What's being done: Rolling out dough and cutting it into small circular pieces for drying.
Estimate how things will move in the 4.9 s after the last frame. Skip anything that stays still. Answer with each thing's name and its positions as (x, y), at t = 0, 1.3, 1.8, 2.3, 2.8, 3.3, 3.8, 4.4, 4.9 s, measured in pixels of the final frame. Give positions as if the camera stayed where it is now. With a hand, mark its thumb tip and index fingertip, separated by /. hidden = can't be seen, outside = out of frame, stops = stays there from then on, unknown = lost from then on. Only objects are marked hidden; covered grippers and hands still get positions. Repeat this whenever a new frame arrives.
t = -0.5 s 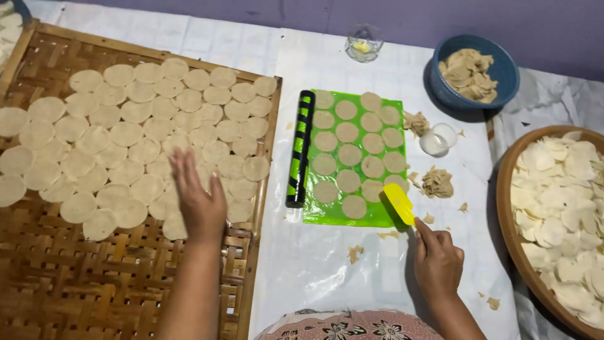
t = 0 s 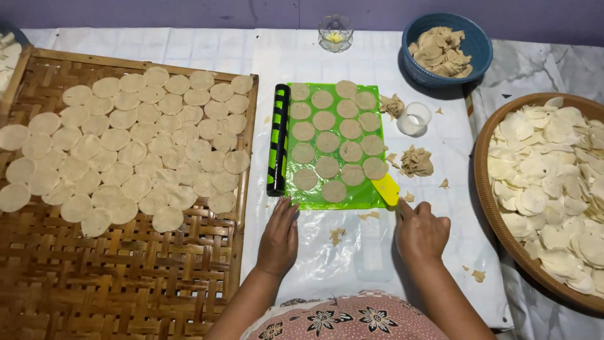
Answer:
yellow spatula: (388, 191) (305, 189) (320, 187) (334, 185) (373, 190) (364, 191) (313, 201) (272, 196) (302, 194)
round dough piece: (375, 168) (22, 189) outside outside stops
round dough piece: (352, 175) (352, 175) (352, 175) (352, 175) (352, 175) (352, 175) (292, 190) (102, 202) outside
left hand: (294, 222)/(299, 204) (9, 196)/(8, 190) outside outside (226, 193)/(205, 167) (284, 230)/(281, 204) (260, 201)/(282, 204) (89, 206)/(93, 205) outside
right hand: (402, 214)/(400, 203) (337, 204)/(326, 195) unknown

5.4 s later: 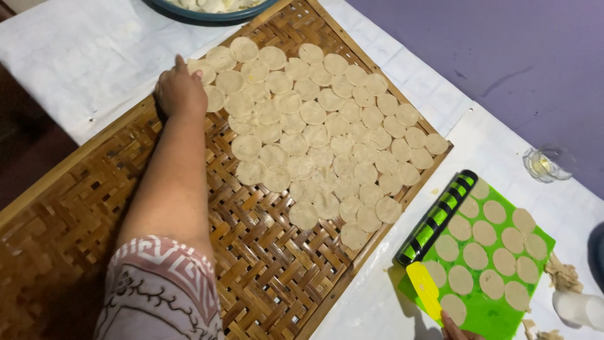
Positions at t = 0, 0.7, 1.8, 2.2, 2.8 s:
yellow spatula: (426, 290) (482, 325) (422, 306) (422, 277) (425, 276)
round dough piece: (461, 280) (461, 280) (395, 265) (266, 159) (220, 112)
left hand: (197, 72)/(176, 57) (350, 242)/(341, 212) (398, 272)/(398, 266) (266, 170)/(265, 165) (206, 110)/(207, 106)
right hand: (448, 331)/(448, 320) outside outside/(441, 325) (442, 322)/(443, 301) (443, 321)/(444, 303)

